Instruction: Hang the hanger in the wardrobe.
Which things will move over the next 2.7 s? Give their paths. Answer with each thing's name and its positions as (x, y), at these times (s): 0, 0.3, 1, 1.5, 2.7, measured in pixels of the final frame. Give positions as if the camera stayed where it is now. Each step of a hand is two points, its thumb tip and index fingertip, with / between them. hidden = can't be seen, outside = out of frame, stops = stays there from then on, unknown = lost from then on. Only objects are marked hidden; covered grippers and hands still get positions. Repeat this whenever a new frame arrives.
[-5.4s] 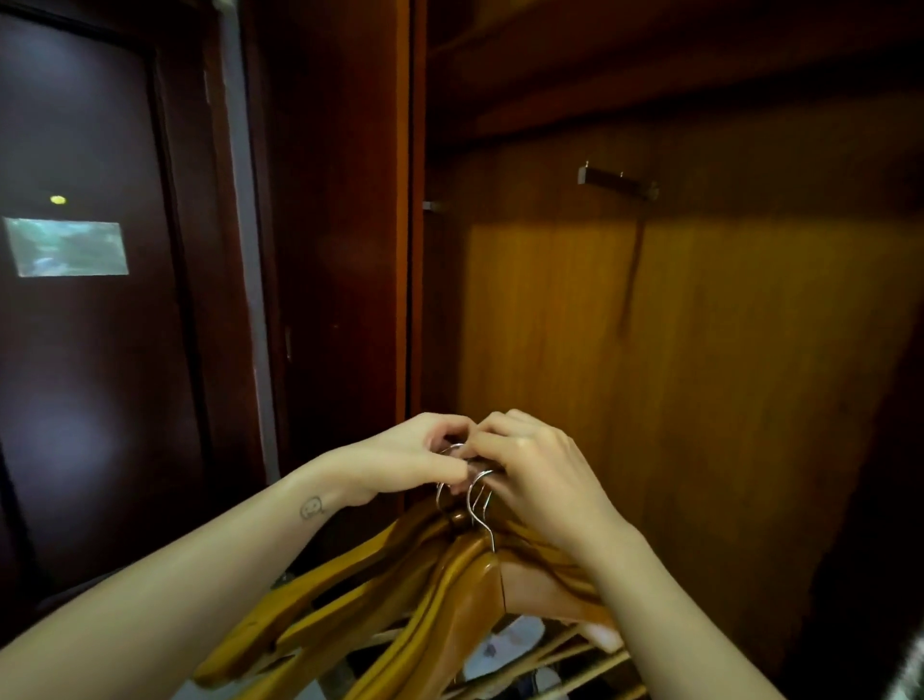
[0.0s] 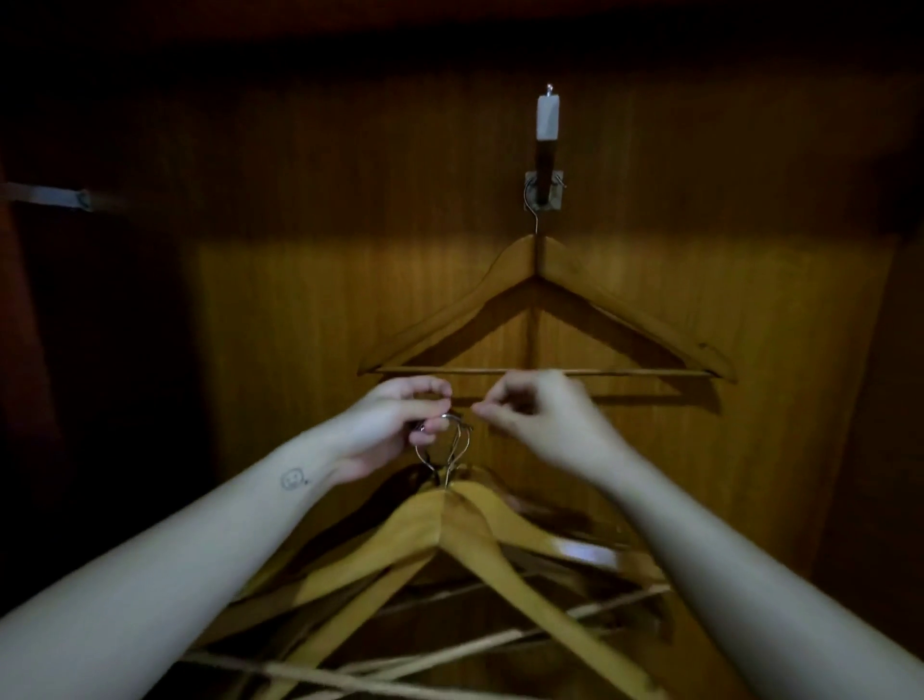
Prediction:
bunch of wooden hangers: (433, 563) (435, 581) (442, 564) (466, 575) (463, 548)
slim wooden hanger: (442, 570) (476, 582) (563, 482) (558, 449) (551, 421)
left hand: (450, 411)/(453, 399) (478, 400)/(480, 391) (457, 392)/(486, 397) (484, 425)/(485, 432) (496, 419)/(499, 422)
right hand: (469, 413)/(480, 418) (467, 418)/(482, 422) (565, 303)/(561, 316) (538, 274)/(559, 300) (522, 265)/(553, 295)

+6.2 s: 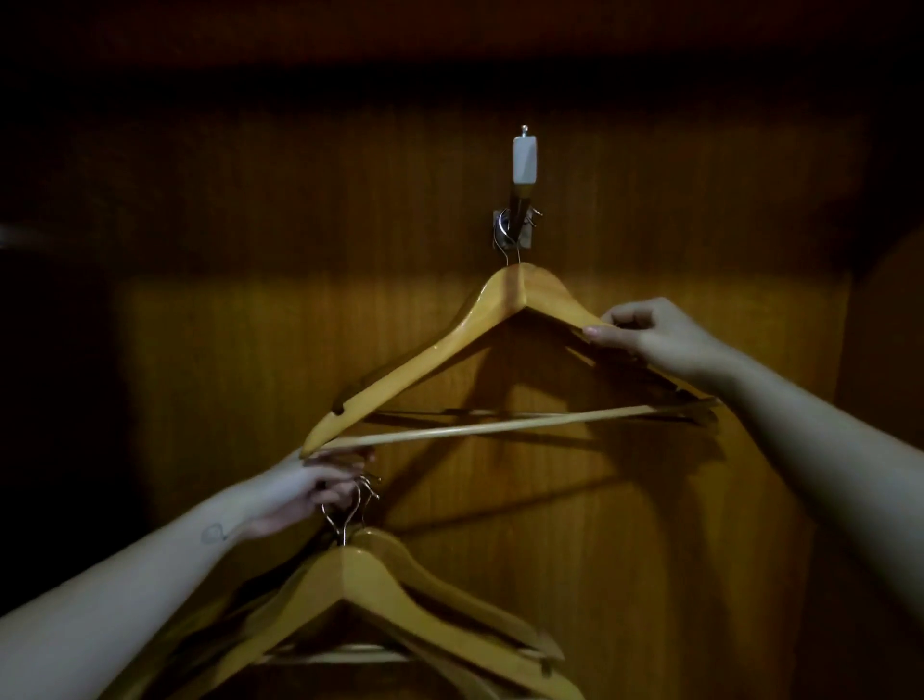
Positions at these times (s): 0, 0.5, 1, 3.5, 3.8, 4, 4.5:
bunch of wooden hangers: hidden hidden (386, 604) hidden hidden hidden (406, 603)
slim wooden hanger: hidden hidden (381, 609) hidden (531, 515) (535, 511) (477, 411)
right hand: (584, 327)/(584, 345) (564, 351)/(564, 350) (578, 343)/(591, 310) unknown

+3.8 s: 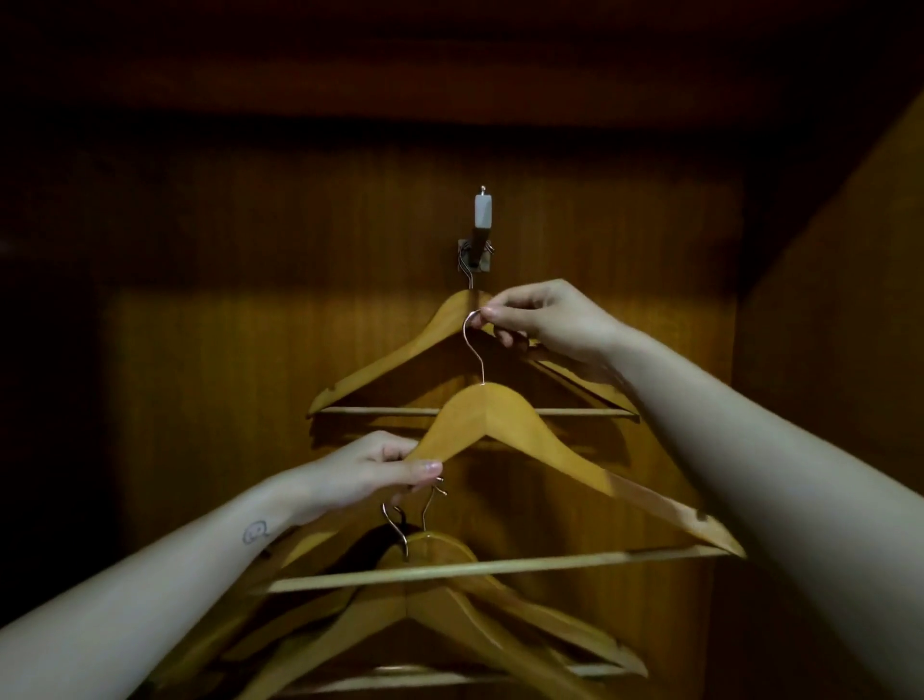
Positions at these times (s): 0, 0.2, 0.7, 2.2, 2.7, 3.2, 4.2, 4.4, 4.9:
bunch of wooden hangers: hidden hidden (391, 544) hidden hidden (321, 632) outside outside (408, 693)
slim wooden hanger: (487, 462) (489, 462) (442, 395) (474, 348) stops
thick wooden hanger: hidden hidden hidden hidden hidden (314, 649) outside outside outside
right hand: (484, 311)/(474, 333) (487, 312)/(475, 323) (517, 387)/(528, 390) (538, 353)/(547, 356) (548, 341)/(564, 362) (538, 357)/(552, 368) (424, 628)/(447, 603) (439, 621)/(458, 618) (451, 624)/(453, 633)

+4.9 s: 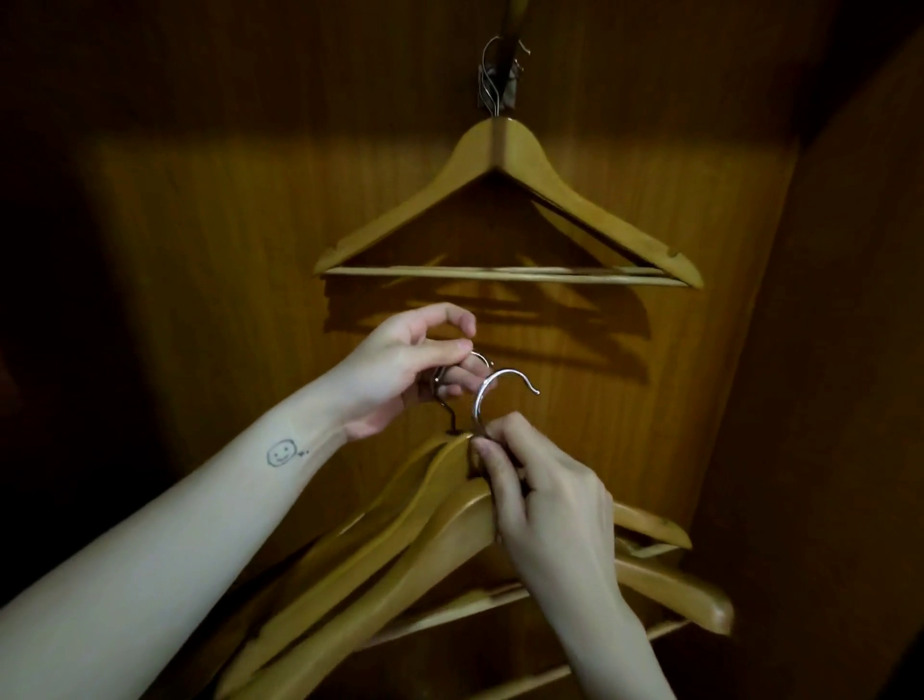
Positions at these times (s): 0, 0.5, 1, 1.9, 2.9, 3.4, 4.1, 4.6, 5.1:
bunch of wooden hangers: (440, 498) (445, 473) (451, 444) (390, 317) (429, 307) (428, 305) (426, 293) (430, 302) (422, 318)
thick wooden hanger: (498, 548) (536, 486) (542, 361) (458, 223) (498, 208) (496, 213) stops
slim wooden hanger: hidden hidden hidden (395, 317) (434, 305) (436, 304) (436, 288) (438, 300) (432, 312)
left hand: (475, 347)/(480, 338) (455, 298)/(495, 329) (498, 338)/(499, 339) (429, 164)/(424, 204) (462, 156)/(469, 188) (468, 174)/(467, 178) (463, 170)/(470, 172) (466, 171)/(470, 181) (455, 151)/(454, 178)
right hand: (482, 439)/(483, 450) (541, 351)/(536, 352) (513, 204)/(527, 217) (516, 216)/(540, 238) (551, 211)/(575, 232) (551, 214)/(578, 224) (544, 183)/(535, 189) (551, 179)/(541, 182) (551, 148)/(546, 157)

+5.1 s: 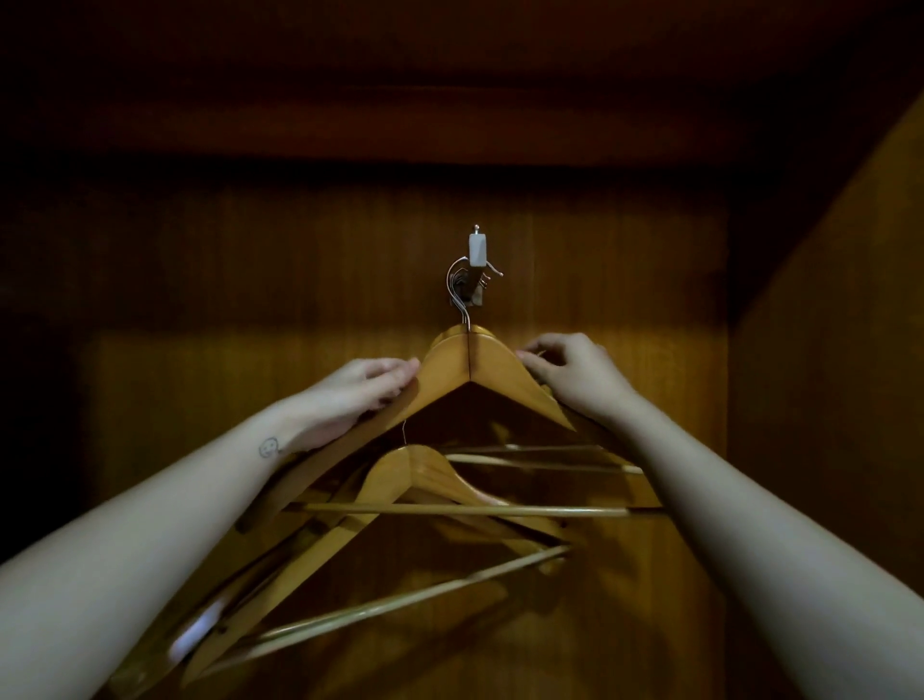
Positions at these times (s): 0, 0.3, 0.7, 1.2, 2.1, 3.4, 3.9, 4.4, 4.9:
bunch of wooden hangers: (397, 520) (372, 542) (297, 665) outside outside outside outside outside outside
thick wooden hanger: (471, 407) (474, 410) (496, 405) (459, 403) (474, 403) stops
slim wooden hanger: (407, 512) (381, 537) (307, 658) outside outside (571, 646) (524, 540) (543, 570) (505, 551)
left hand: (428, 362)/(429, 377) (361, 401)/(385, 393) (293, 508)/(311, 498) (252, 676)/(258, 666) (504, 556)/(515, 559) (464, 654)/outside (436, 561)/(388, 636) (438, 578)/(405, 641) (398, 580)/(357, 635)
right hand: (514, 351)/(511, 354) (494, 371)/(510, 349) (529, 392)/(529, 341) (531, 423)/(541, 360) outside (530, 372)/(547, 395) (522, 306)/(521, 314) (484, 332)/(515, 354) (483, 301)/(467, 333)

